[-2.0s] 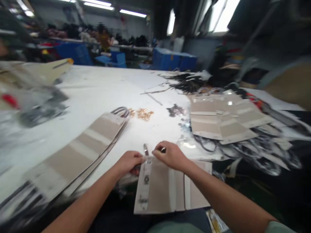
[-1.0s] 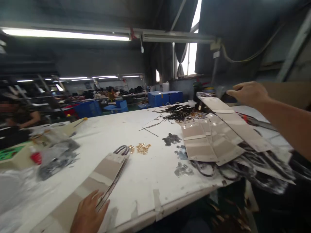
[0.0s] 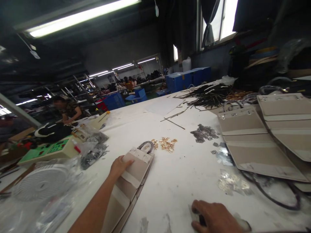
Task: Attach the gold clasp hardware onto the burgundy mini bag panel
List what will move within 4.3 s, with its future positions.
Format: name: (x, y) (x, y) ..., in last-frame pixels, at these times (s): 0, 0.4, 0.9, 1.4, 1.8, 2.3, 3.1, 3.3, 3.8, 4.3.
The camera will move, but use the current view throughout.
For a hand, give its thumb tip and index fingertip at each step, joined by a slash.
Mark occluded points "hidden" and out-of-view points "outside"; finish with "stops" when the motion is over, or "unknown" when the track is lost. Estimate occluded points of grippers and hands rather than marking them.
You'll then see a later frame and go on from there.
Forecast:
burgundy bag panel with beige backing: (125, 188) outside hidden hidden outside outside outside outside outside outside
dark-handled hand tool: (200, 217) (202, 214) hidden hidden hidden hidden hidden hidden (251, 191) outside
small metal backing plate: hidden hidden hidden hidden hidden hidden hidden hidden (240, 194) outside
left hand: (131, 158)/(126, 157) (107, 190)/(109, 183) unknown
right hand: (198, 226)/(194, 215) (187, 229)/(180, 194) unknown

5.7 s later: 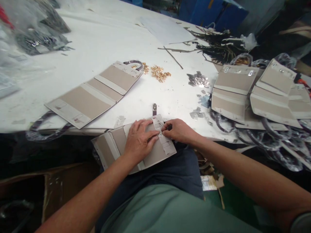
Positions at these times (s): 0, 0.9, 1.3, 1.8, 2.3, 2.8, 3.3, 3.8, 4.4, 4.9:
dark-handled hand tool: (169, 127) (167, 129) (169, 130) (169, 137) (177, 131) (172, 131) (168, 129) (167, 132) hidden hidden
left hand: (156, 137)/(159, 133) (157, 137)/(160, 133) (157, 138)/(159, 134) (157, 138)/(159, 134) (157, 138)/(160, 133) (157, 139)/(159, 134) (156, 139)/(158, 132) (156, 139)/(158, 132) (153, 136)/(156, 128) (152, 136)/(155, 128)
right hand: (165, 133)/(163, 133) (163, 132)/(163, 134) (163, 134)/(163, 136) (164, 136)/(163, 136) (169, 134)/(163, 131) (164, 135)/(160, 135) (163, 135)/(159, 134) (162, 134)/(158, 133) (177, 112)/(173, 112) (200, 103)/(197, 103)

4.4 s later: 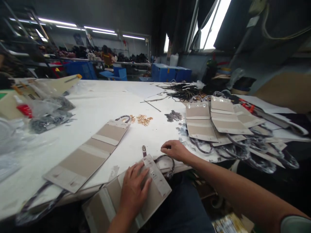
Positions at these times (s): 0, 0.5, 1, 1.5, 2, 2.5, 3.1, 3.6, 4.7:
burgundy bag panel with beige backing: (127, 199) (130, 198) (132, 199) (131, 202) (132, 204) (133, 207) (133, 205) (133, 205) (135, 198)
left hand: (148, 178)/(150, 169) (147, 178)/(149, 169) (149, 180)/(146, 165) (150, 180)/(147, 165) (151, 180)/(148, 165) (150, 180)/(147, 166) (146, 174)/(147, 165) (146, 170)/(147, 165) (147, 164)/(149, 162)
right hand: (163, 150)/(161, 150) (182, 134)/(180, 135) (162, 153)/(158, 151) (155, 169)/(148, 162) (154, 169)/(148, 164) (147, 165)/(145, 167) (147, 163)/(144, 165) (148, 163)/(146, 163) (158, 138)/(163, 147)

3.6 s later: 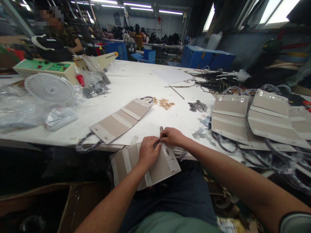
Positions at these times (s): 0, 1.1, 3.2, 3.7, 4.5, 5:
dark-handled hand tool: hidden (178, 132) (164, 129) (171, 126) (176, 140) (180, 142)
left hand: (160, 144)/(161, 141) (161, 140)/(163, 139) (158, 139)/(153, 141) (160, 138)/(154, 142) (166, 178)/(170, 157) (167, 177)/(171, 156)
right hand: (162, 140)/(161, 140) (178, 117)/(181, 127) (155, 123)/(160, 132) (162, 121)/(166, 129) (171, 129)/(175, 137) (177, 132)/(181, 140)

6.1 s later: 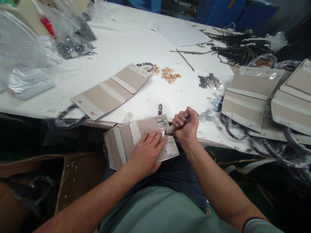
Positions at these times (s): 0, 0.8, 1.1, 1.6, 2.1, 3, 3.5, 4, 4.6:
burgundy bag panel with beige backing: (141, 142) (139, 147) (138, 145) (140, 146) (138, 150) (136, 192) (151, 146) (152, 129) (150, 125)
dark-handled hand tool: (178, 125) (155, 127) (163, 126) (170, 126) (198, 136) (259, 149) (196, 127) (182, 134) (181, 130)
left hand: (161, 160)/(168, 139) (160, 158)/(167, 142) (160, 160)/(167, 141) (160, 160)/(168, 142) (156, 160)/(167, 143) (97, 167)/(113, 134) (135, 133)/(137, 122) (136, 109)/(144, 112) (136, 108)/(145, 111)
right hand: (189, 107)/(187, 118) (141, 128)/(154, 135) (148, 127)/(160, 134) (159, 117)/(166, 128) (186, 126)/(183, 133) (242, 128)/(215, 141) (189, 111)/(188, 121) (180, 113)/(179, 119) (177, 113)/(176, 120)

